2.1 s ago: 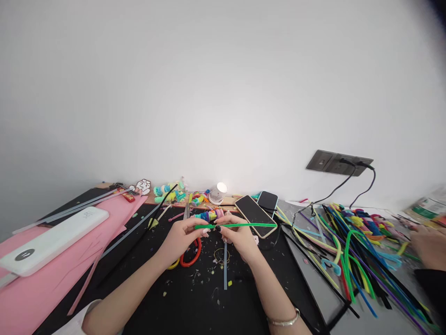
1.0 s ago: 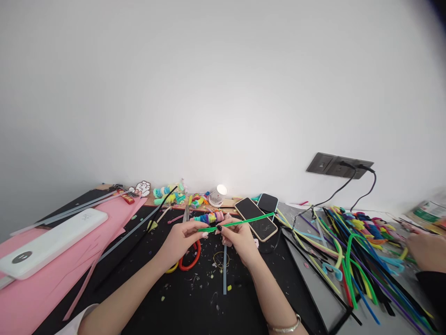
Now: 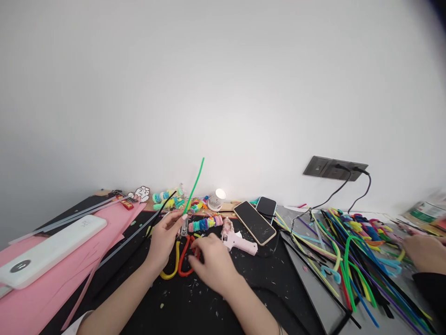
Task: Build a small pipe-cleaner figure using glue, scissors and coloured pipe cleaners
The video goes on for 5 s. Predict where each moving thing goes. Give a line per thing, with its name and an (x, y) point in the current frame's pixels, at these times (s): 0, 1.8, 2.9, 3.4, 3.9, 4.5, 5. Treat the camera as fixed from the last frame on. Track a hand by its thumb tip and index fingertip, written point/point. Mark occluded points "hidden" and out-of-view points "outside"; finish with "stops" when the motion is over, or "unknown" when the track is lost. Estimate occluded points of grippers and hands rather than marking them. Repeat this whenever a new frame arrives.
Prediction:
long green pipe cleaner: (195, 185) (202, 185) (223, 200) (222, 200) hidden hidden hidden
short green pipe-cleaner piece: hidden hidden hidden hidden (189, 214) (201, 224) (206, 235)
scissors with red and yellow handles: (180, 248) hidden (219, 240) (220, 240) (226, 229) (187, 256) (192, 259)
left hand: (186, 215)/(184, 213) (187, 218)/(187, 214) (192, 224)/(196, 225) (192, 224)/(196, 225) (184, 219)/(187, 216) (193, 228)/(201, 224) (200, 236)/(207, 230)

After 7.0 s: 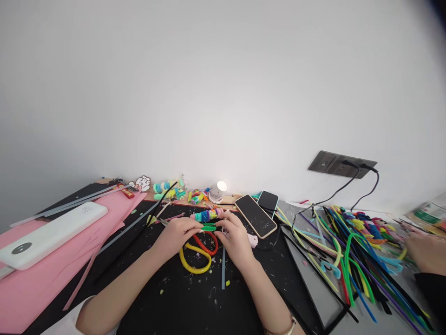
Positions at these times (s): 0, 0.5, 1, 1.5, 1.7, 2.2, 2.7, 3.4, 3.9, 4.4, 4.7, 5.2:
short green pipe-cleaner piece: (208, 228) (209, 230) (209, 231) (209, 229) (208, 229) (207, 231) (208, 230) (204, 222) (194, 211) stops
left hand: (200, 226)/(203, 229) (201, 227)/(204, 231) (202, 228)/(205, 232) (203, 229)/(206, 229) (203, 228)/(206, 228) (205, 231)/(208, 229) (203, 228)/(206, 231) (198, 222)/(202, 222) (190, 213)/(192, 211) (191, 215)/(194, 213) stops
right hand: (217, 230)/(214, 227) (219, 230)/(215, 234) (220, 230)/(216, 238) (220, 228)/(216, 235) (218, 229)/(214, 236) (217, 229)/(214, 237) (218, 229)/(215, 236) (224, 223)/(219, 227) (233, 215)/(229, 229) (233, 218)/(234, 231) (232, 220)/(238, 239) (221, 233)/(216, 215)

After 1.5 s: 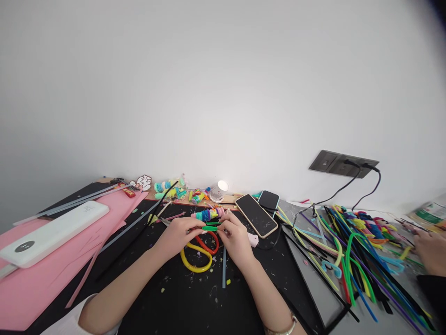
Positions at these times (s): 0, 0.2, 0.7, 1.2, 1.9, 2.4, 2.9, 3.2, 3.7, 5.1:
short green pipe-cleaner piece: (210, 228) (209, 228) (208, 230) (209, 229) (205, 221) (195, 211) (197, 211) (198, 210) (196, 212) (194, 208)
left hand: (204, 228)/(207, 228) (203, 227)/(207, 227) (206, 230)/(209, 228) (203, 227)/(207, 230) (198, 221)/(202, 221) (190, 212)/(193, 210) (192, 214)/(195, 212) (192, 214)/(196, 213) (191, 214)/(195, 213) (189, 211)/(191, 209)
right hand: (221, 228)/(217, 234) (219, 228)/(215, 235) (218, 229)/(215, 236) (219, 228)/(216, 235) (225, 223)/(220, 226) (234, 214)/(229, 228) (234, 217)/(234, 230) (232, 220)/(239, 238) (221, 232)/(217, 214) (219, 233)/(207, 223)

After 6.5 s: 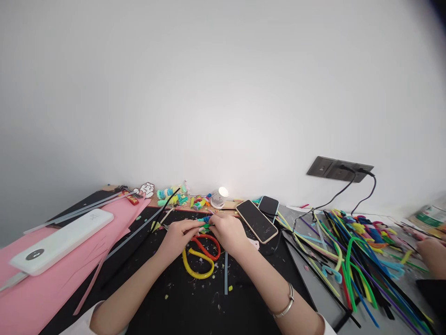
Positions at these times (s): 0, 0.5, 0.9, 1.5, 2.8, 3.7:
short green pipe-cleaner piece: (206, 225) (205, 227) (198, 217) (193, 214) (203, 221) hidden
left hand: (199, 227)/(206, 224) (202, 228)/(207, 224) (192, 220)/(196, 214) (190, 216)/(191, 212) (196, 222)/(202, 220) (241, 278)/(262, 238)
right hand: (211, 226)/(210, 225) (213, 225)/(211, 227) (222, 214)/(222, 217) (203, 203)/(196, 202) (206, 221)/(208, 221) unknown

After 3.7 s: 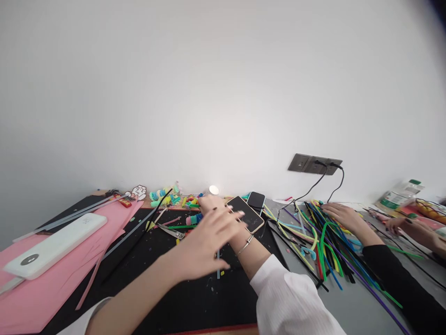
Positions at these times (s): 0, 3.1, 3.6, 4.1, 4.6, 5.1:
short green pipe-cleaner piece: hidden (192, 191) (198, 210) (200, 215) (199, 214) (194, 212)
pale yellow-green pipe cleaner: hidden hidden hidden (276, 202) (283, 183) (219, 207)
left hand: (230, 259)/(245, 224) (190, 194)/(194, 192) (196, 214)/(200, 210) (198, 218)/(201, 215) (198, 218)/(200, 215) (196, 216)/(195, 211)

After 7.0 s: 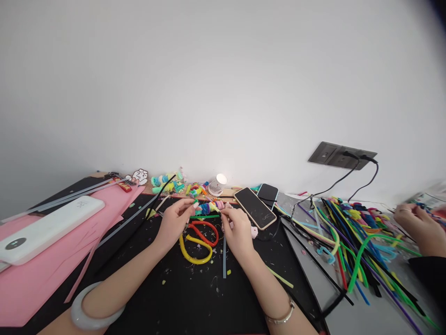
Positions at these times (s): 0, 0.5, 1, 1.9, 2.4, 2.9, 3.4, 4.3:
short green pipe-cleaner piece: (195, 204) (194, 196) (202, 205) (210, 212) (203, 206) stops
pale yellow-green pipe cleaner: (226, 216) (222, 231) stops
pink hot glue gun: (250, 231) (250, 231) (231, 220) (259, 195) (233, 214) stops
left hand: (198, 204)/(198, 204) (193, 202)/(194, 196) (204, 211)/(204, 206) (210, 216)/(210, 213) (205, 210)/(201, 209) stops
right hand: (223, 215)/(217, 215) (237, 217)/(232, 207) (239, 231)/(235, 217) (250, 200)/(248, 199) (224, 221)/(227, 232) stops

